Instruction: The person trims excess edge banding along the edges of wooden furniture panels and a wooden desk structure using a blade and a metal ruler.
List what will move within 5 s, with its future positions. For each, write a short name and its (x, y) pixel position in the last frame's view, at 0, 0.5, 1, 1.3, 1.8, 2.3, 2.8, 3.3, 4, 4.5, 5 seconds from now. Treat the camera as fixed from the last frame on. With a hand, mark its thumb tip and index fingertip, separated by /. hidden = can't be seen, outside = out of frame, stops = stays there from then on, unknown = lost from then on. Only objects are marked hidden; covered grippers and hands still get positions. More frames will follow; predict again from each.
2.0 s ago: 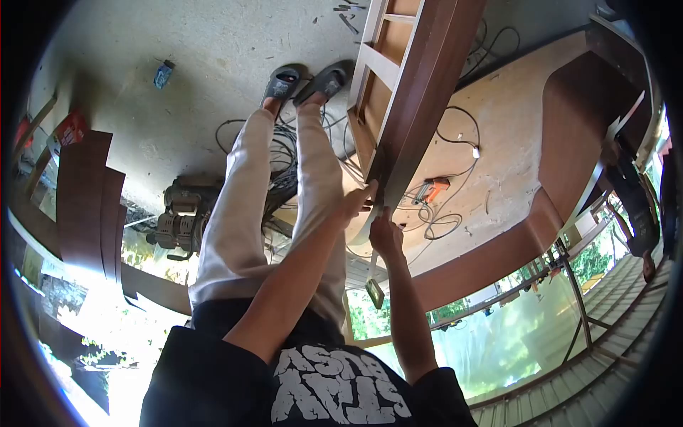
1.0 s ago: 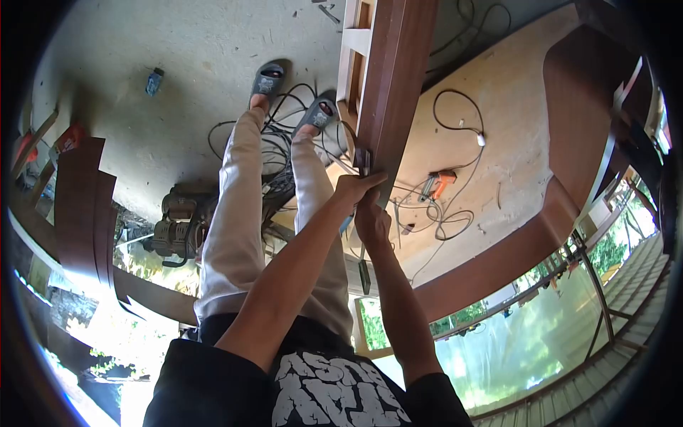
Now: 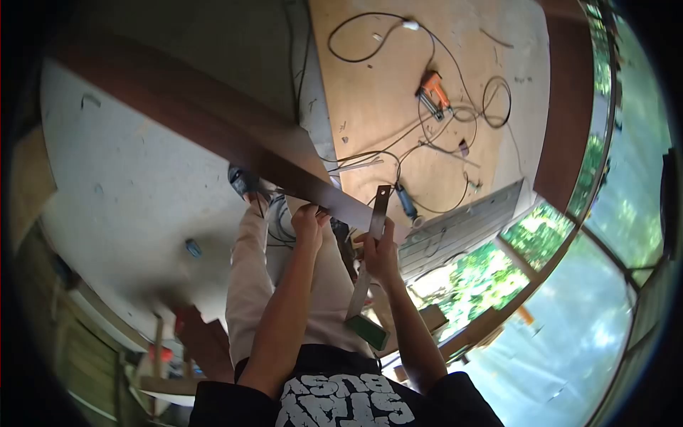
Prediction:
metal try square with green handle: (368, 262) (332, 246) (322, 239) (321, 239) (317, 241) (313, 247) (313, 250) (312, 255) (312, 259) (294, 262) (298, 240)
left hand: (316, 201)/(319, 202) (310, 197)/(330, 170) (303, 199)/(332, 170) (303, 195)/(341, 175) (306, 197)/(349, 179) (302, 195)/(346, 178) (301, 196)/(344, 177) (304, 195)/(346, 175) (302, 195)/(337, 182) (300, 196)/(331, 184) (324, 189)/(331, 182)
right hand: (370, 234)/(376, 222) (333, 212)/(341, 206) (326, 205)/(332, 200) (324, 203)/(331, 201) (322, 204)/(331, 201) (320, 203)/(330, 201) (319, 202)/(328, 200) (319, 199)/(327, 199) (317, 210)/(321, 207) (306, 216)/(311, 212) (320, 210)/(321, 210)

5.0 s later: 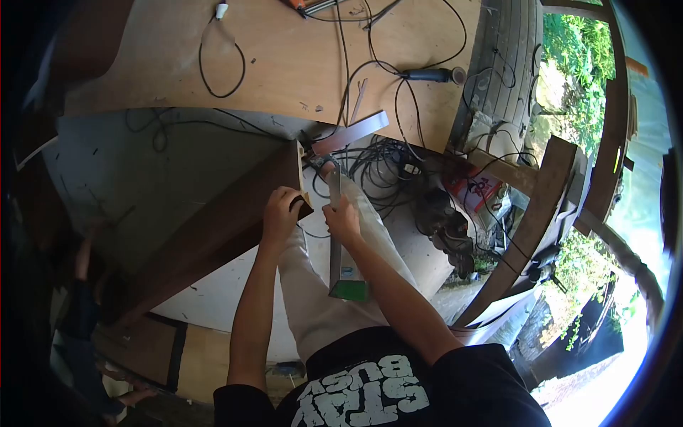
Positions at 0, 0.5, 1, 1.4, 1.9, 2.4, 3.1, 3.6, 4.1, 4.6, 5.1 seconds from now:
metal try square with green handle: (336, 243) (337, 228) (291, 208) (231, 310) (213, 281) (162, 324) (153, 331) (122, 333) (109, 338) (123, 357) (102, 330)
left hand: (300, 203)/(298, 193) (276, 301)/(272, 298) (339, 312)/(346, 313) (294, 364)/(297, 362) unknown
right hand: (327, 208)/(333, 202) (304, 191)/(307, 173) (258, 200)/(247, 187) (216, 313)/(199, 303) (211, 286)/(207, 280) (166, 329)/(163, 321) (151, 332)/(153, 328) (120, 333)/(120, 330) (108, 340)/(112, 338) (124, 356)/(127, 355) (104, 331)/(105, 328)

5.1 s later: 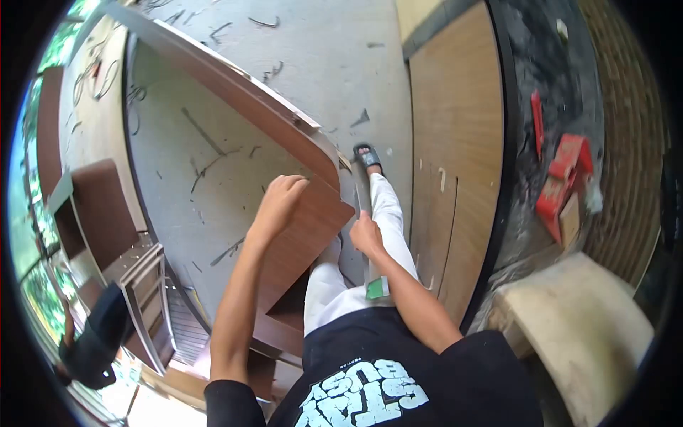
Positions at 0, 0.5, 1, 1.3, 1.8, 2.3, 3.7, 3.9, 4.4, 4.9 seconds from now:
metal try square with green handle: (365, 235) (339, 245) (339, 236) (337, 230) (336, 229) (330, 239) (333, 233) (333, 232) (344, 232) (332, 232)
left hand: (297, 196)/(306, 182) (335, 188)/(341, 185) (337, 169)/(328, 146) (339, 191)/(309, 178) (334, 194)/(301, 177) (334, 195)/(345, 186) (327, 197)/(349, 183) (329, 194)/(349, 171) (331, 192)/(340, 178) (333, 194)/(340, 190)
right hand: (359, 223)/(360, 220) (338, 216)/(343, 212) (335, 216)/(339, 212) (335, 214)/(339, 210) (337, 210)/(339, 211) (330, 213)/(335, 209) (334, 221)/(338, 216) (334, 217)/(337, 214) (349, 212)/(354, 208) (332, 216)/(338, 212)

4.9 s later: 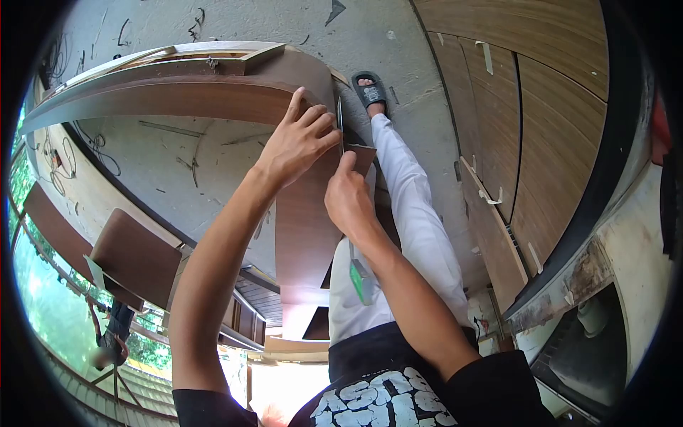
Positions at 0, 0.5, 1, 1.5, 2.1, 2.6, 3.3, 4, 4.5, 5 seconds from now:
metal try square with green handle: (348, 203) (350, 195) (342, 212) (345, 220) (340, 216) (342, 200) (344, 226) (345, 233) (346, 214) (379, 187)
left hand: (325, 144)/(333, 134) (326, 143)/(341, 130) (321, 149)/(332, 140) (328, 146)/(337, 139) (333, 134)/(369, 93) (304, 212)/(274, 210) (319, 207)/(333, 190) (332, 172)/(343, 146) (317, 179)/(270, 146) (341, 167)/(291, 146)
right hand: (338, 177)/(346, 167) (343, 172)/(350, 163) (334, 185)/(339, 177) (338, 194)/(344, 185) (337, 194)/(345, 185) (329, 184)/(340, 177) (333, 181)/(346, 178) (335, 196)/(343, 185) (338, 184)/(346, 175) (370, 172)/(379, 163)

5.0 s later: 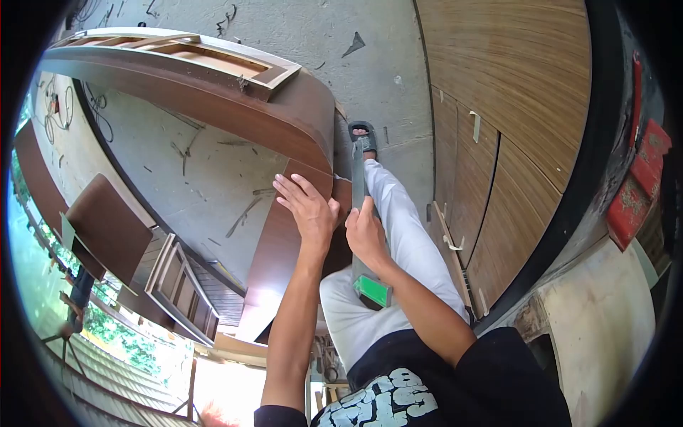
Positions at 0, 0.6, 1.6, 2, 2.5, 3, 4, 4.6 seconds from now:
metal try square with green handle: (359, 224) (347, 224) (317, 258) (312, 252) (310, 250) (306, 246) stops
long brown edge banding strip: (343, 196) (343, 196) (343, 196) (343, 196) (343, 196) (341, 222) (333, 216) (331, 220)
left hand: (330, 200)/(294, 175) (327, 199)/(336, 172) (318, 193)/(335, 188) (324, 190)/(337, 190) (335, 190)/(343, 189) (335, 190)/(335, 193) (329, 188)/(325, 187) (325, 198)/(324, 195)
right hand: (354, 211)/(363, 204) (342, 216)/(350, 204) (322, 233)/(327, 227) (314, 232)/(320, 230) (313, 223)/(322, 221) (312, 227)/(320, 225) (314, 215)/(320, 215) (305, 231)/(311, 232)

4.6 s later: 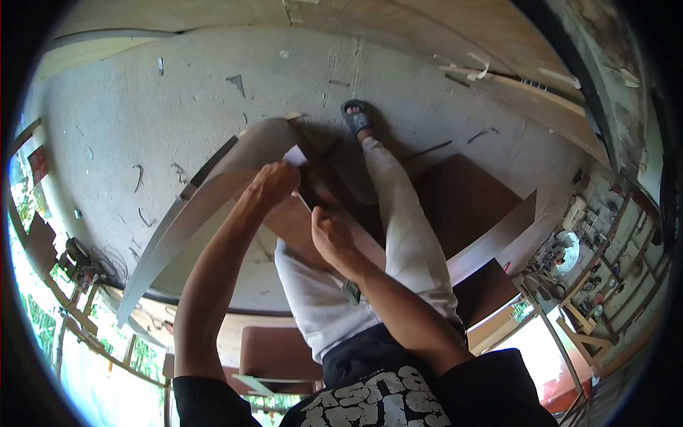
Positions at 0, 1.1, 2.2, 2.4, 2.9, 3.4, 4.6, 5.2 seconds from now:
metal try square with green handle: (328, 237) (351, 261) (365, 261) (364, 253) (364, 257) (370, 268) (383, 293) (387, 288)
long brown edge banding strip: (322, 194) (321, 185) (330, 170) (326, 170) (330, 180) (335, 195) (358, 219) (357, 218)
left hand: (293, 188)/(289, 188) (325, 214)/(322, 217) (339, 212)/(335, 214) (339, 213)/(336, 215) (340, 219)/(337, 221) (345, 233)/(343, 233) (364, 261)/(361, 263) (371, 263)/(368, 264)
right hand: (319, 224)/(322, 221) (337, 237)/(338, 235) (353, 248)/(354, 240) (349, 239)/(350, 230) (350, 243)/(350, 230) (357, 253)/(355, 243) (373, 276)/(374, 271) (376, 275)/(376, 271)

